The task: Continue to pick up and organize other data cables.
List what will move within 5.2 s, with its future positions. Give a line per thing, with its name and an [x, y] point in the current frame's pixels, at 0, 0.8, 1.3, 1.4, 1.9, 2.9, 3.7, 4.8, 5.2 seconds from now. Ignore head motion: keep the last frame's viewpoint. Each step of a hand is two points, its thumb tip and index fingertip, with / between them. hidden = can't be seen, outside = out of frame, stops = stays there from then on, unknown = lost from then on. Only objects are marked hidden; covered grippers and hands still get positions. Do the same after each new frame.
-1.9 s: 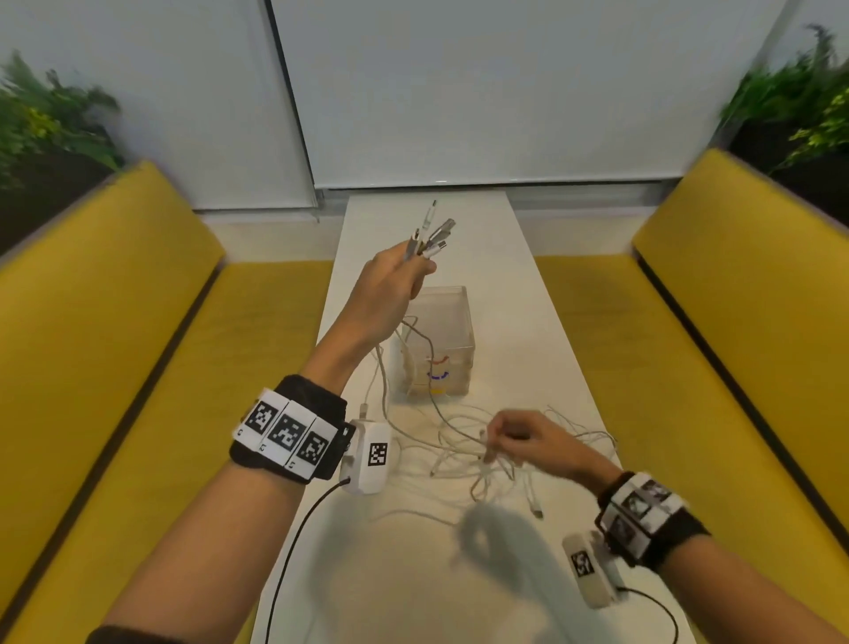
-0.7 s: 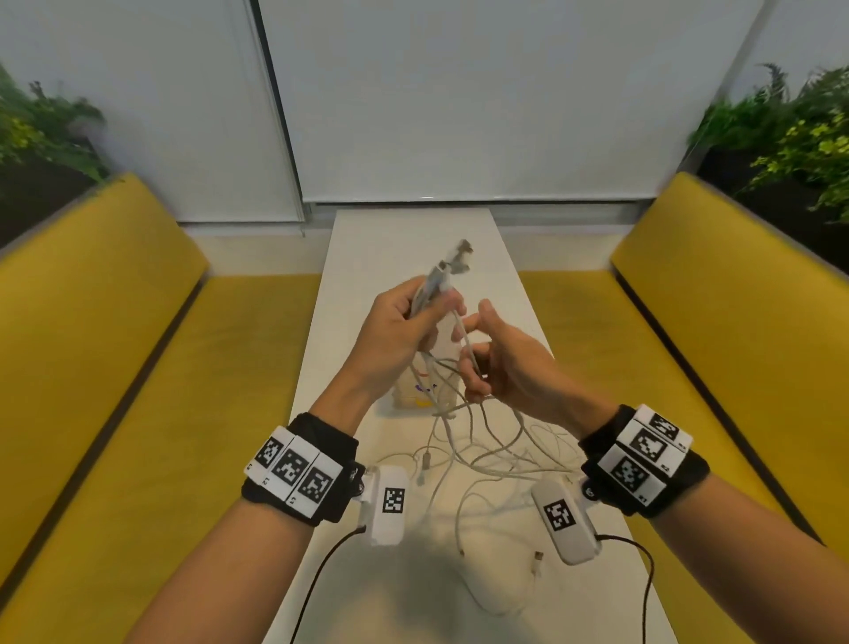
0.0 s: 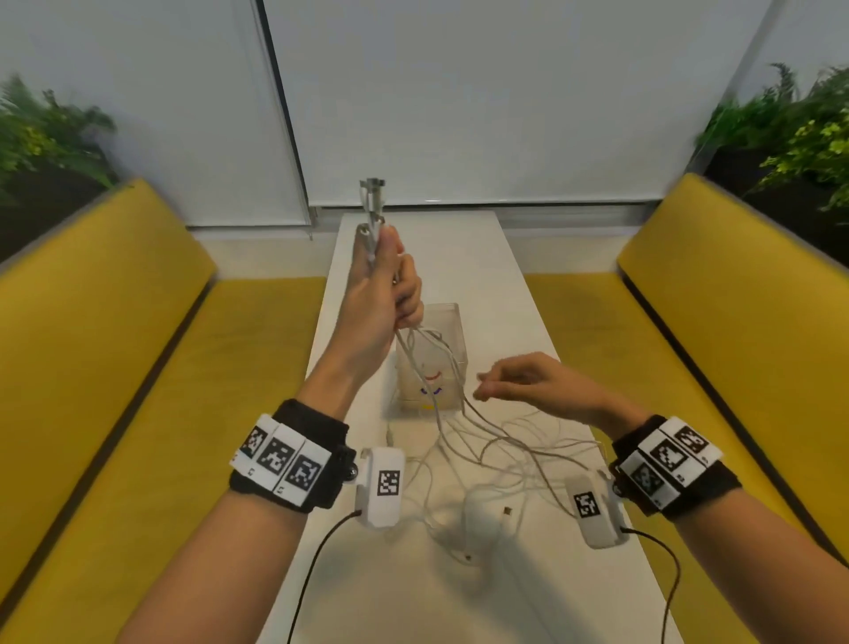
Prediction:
bundle of white data cables: [444, 398] [416, 382] [479, 432] [480, 433] [422, 409] [428, 426] [432, 420] [433, 422] [411, 425]
left hand: [389, 229]/[406, 262] [247, 201]/[270, 236] [516, 375]/[506, 365] [513, 374]/[493, 378] [400, 287]/[392, 305] [433, 290]/[411, 309] [392, 258]/[389, 288] [360, 235]/[362, 261] [401, 277]/[401, 295]
right hand: [485, 392]/[479, 393] [541, 403]/[576, 420] [505, 377]/[487, 362] [501, 371]/[505, 354] [504, 376]/[548, 384] [479, 584]/[473, 579] [525, 374]/[542, 411] [470, 537]/[464, 520] [457, 378]/[459, 371]

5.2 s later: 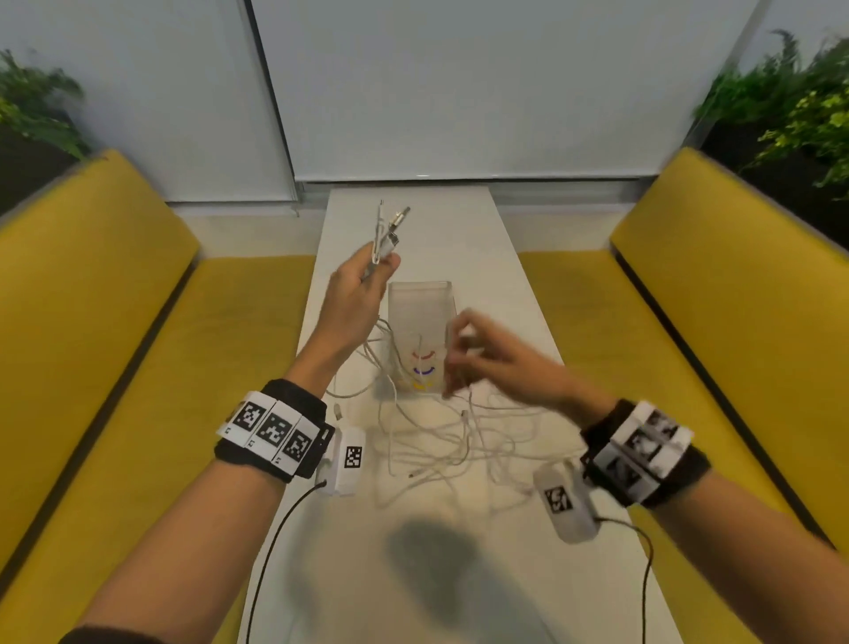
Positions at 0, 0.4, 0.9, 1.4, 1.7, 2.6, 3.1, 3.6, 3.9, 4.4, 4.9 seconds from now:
bundle of white data cables: [405, 405] [460, 374] [425, 359] [408, 344] [406, 354] [437, 315] [420, 322] [412, 319] [415, 347] [410, 341] [409, 349]
left hand: [392, 252]/[393, 272] [466, 250]/[461, 257] [321, 192]/[346, 205] [271, 176]/[302, 200] [332, 188]/[344, 214] [329, 177]/[335, 217] [287, 168]/[297, 208] [269, 169]/[281, 207] [273, 172]/[284, 208] [256, 171]/[270, 208] [252, 174]/[268, 209]
right hand: [451, 357]/[453, 350] [467, 262]/[470, 251] [500, 340]/[529, 356] [575, 373]/[607, 394] [563, 428]/[544, 379] [489, 381]/[513, 382] [513, 402]/[500, 386] [520, 378]/[519, 343] [556, 384]/[558, 387] [566, 370]/[593, 398] [574, 359]/[573, 376]

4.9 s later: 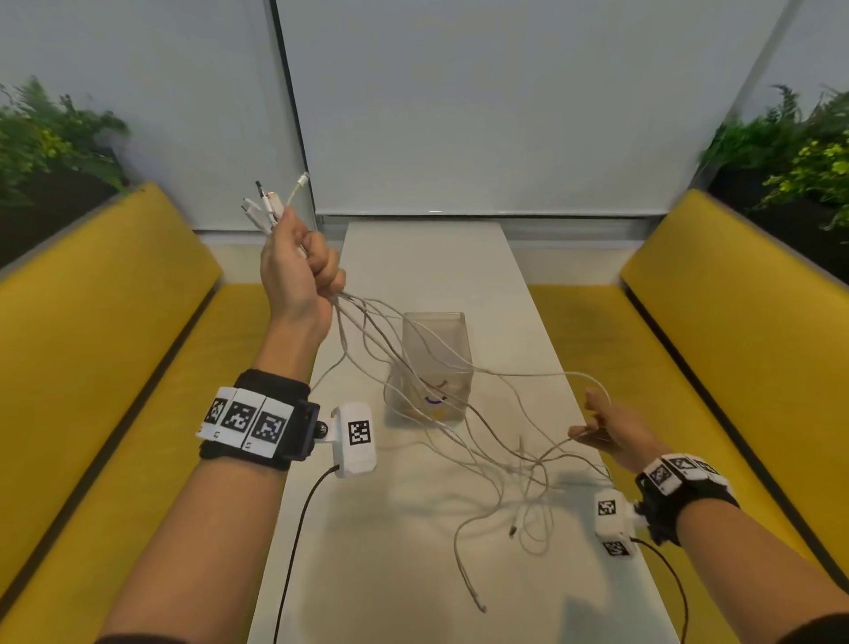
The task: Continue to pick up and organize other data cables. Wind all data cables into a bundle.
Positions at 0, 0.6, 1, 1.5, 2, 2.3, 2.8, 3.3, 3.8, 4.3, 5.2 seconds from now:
bundle of white data cables: [424, 378] [407, 368] [437, 391] [429, 343] [430, 331] [415, 322] [417, 390] [451, 350] [443, 366] [440, 347] [475, 390]
left hand: [290, 214]/[303, 246] [255, 196]/[267, 235] [419, 250]/[416, 281] [350, 207]/[332, 259] [282, 173]/[269, 234] [215, 156]/[215, 220] [357, 222]/[349, 273] [424, 236]/[399, 300] [415, 251]/[403, 318] [447, 288]/[417, 350] [482, 397]/[476, 403]
right hand: [585, 393]/[584, 410] [621, 446]/[615, 435] [468, 401]/[482, 316] [465, 411]/[502, 426] [577, 428]/[589, 439] [608, 425]/[630, 426] [522, 441]/[521, 357] [425, 384]/[451, 389] [422, 398]/[416, 366] [418, 394]/[448, 397] [470, 390]/[486, 399]

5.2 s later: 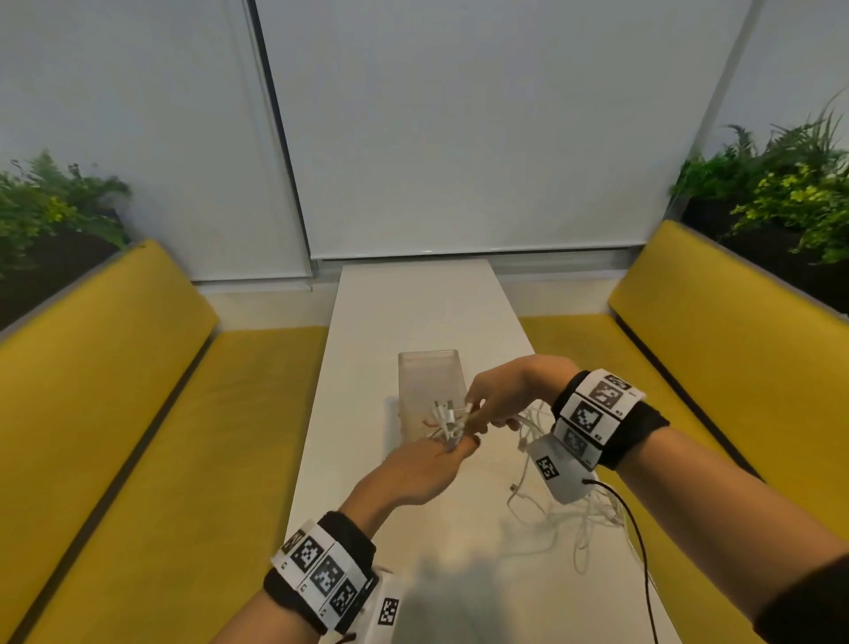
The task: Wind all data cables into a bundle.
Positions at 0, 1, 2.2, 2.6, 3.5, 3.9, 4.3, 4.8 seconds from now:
bundle of white data cables: [471, 428] [432, 388] [486, 412] [473, 387] [430, 359] [417, 359] [403, 372] [445, 402]
left hand: [478, 434]/[473, 440] [418, 322]/[449, 326] [486, 389]/[484, 460] [454, 345]/[468, 383] [440, 291]/[450, 289] [416, 310]/[437, 291] [410, 295]/[406, 341] [472, 380]/[427, 423]
right hand: [466, 427]/[483, 436] [423, 389]/[425, 414] [468, 409]/[477, 428] [447, 335]/[443, 384] [426, 357]/[416, 379] [422, 375]/[438, 412] [407, 395]/[418, 428] [457, 461]/[463, 454]

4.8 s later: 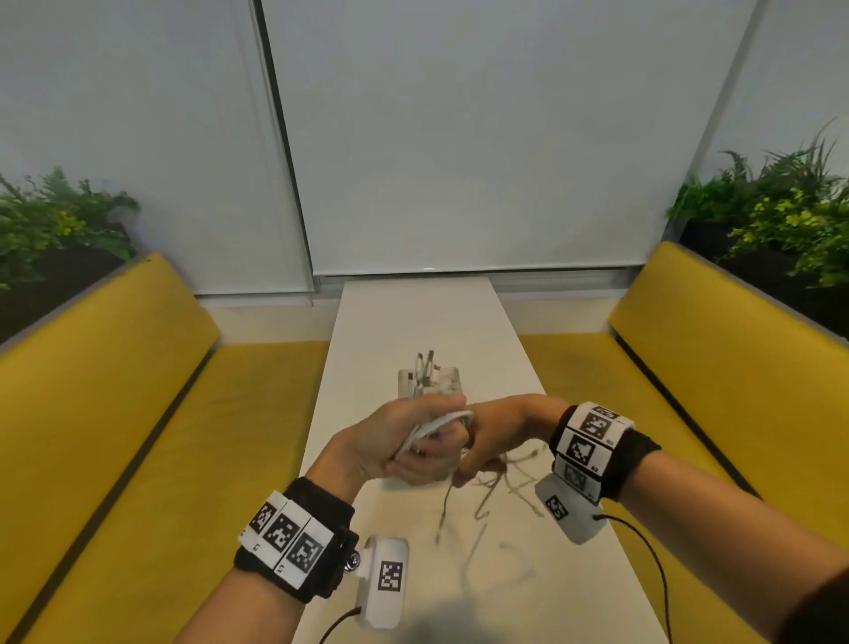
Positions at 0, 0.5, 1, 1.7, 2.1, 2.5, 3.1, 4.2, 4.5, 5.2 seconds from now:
bundle of white data cables: [444, 422] [449, 450] [459, 414] [443, 398] [444, 394] [408, 371] [419, 364] [415, 372] [450, 413] [496, 495]
left hand: [472, 402]/[427, 444] [481, 466]/[426, 498] [454, 415]/[447, 460] [441, 416]/[433, 434] [434, 365]/[430, 421] [435, 353]/[445, 376] [441, 344]/[443, 378] [459, 346]/[430, 387] [489, 432]/[450, 444] [482, 536]/[464, 528]
right hand: [456, 482]/[462, 475] [458, 447]/[478, 455] [455, 391]/[463, 432] [471, 363]/[454, 384] [455, 369]/[463, 410] [427, 405]/[419, 393] [423, 416]/[459, 344] [408, 439]/[431, 469] [445, 469]/[437, 484] [435, 467]/[432, 477]

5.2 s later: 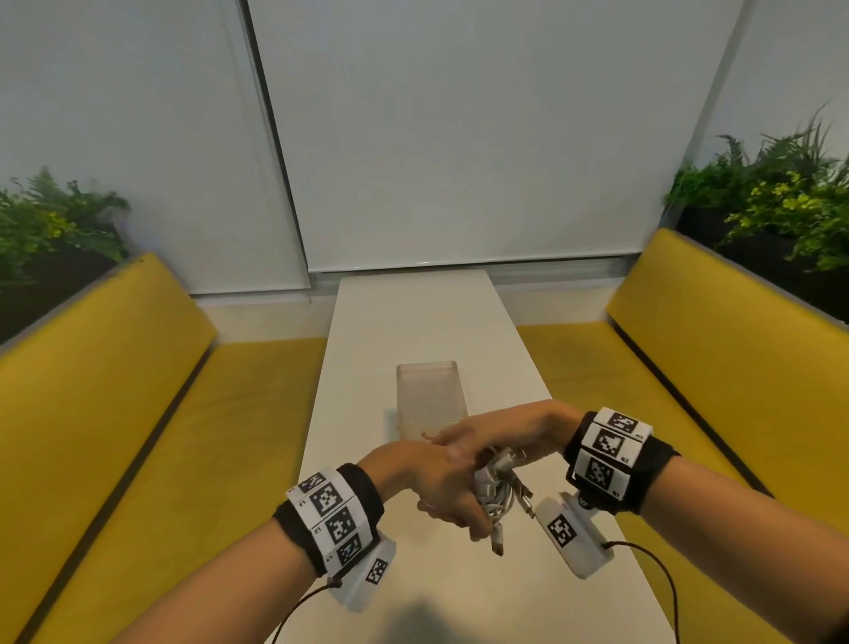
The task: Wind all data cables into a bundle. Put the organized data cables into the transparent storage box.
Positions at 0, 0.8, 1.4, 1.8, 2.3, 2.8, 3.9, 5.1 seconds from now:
bundle of white data cables: [496, 489] [493, 469] [476, 398] [462, 404] [441, 416] [440, 398] [391, 450] [399, 453]
left hand: [483, 529]/[464, 522] [476, 488]/[489, 470] [459, 408]/[428, 368] [473, 418]/[471, 419] [435, 403]/[429, 411] [423, 391]/[427, 402] [372, 434]/[379, 452] [420, 460]/[404, 464]
right hand: [433, 462]/[431, 471] [480, 490]/[457, 454] [456, 439]/[485, 377] [443, 443]/[476, 380] [467, 398]/[457, 399] [467, 388]/[463, 388] [416, 437]/[397, 439] [439, 427]/[413, 448]

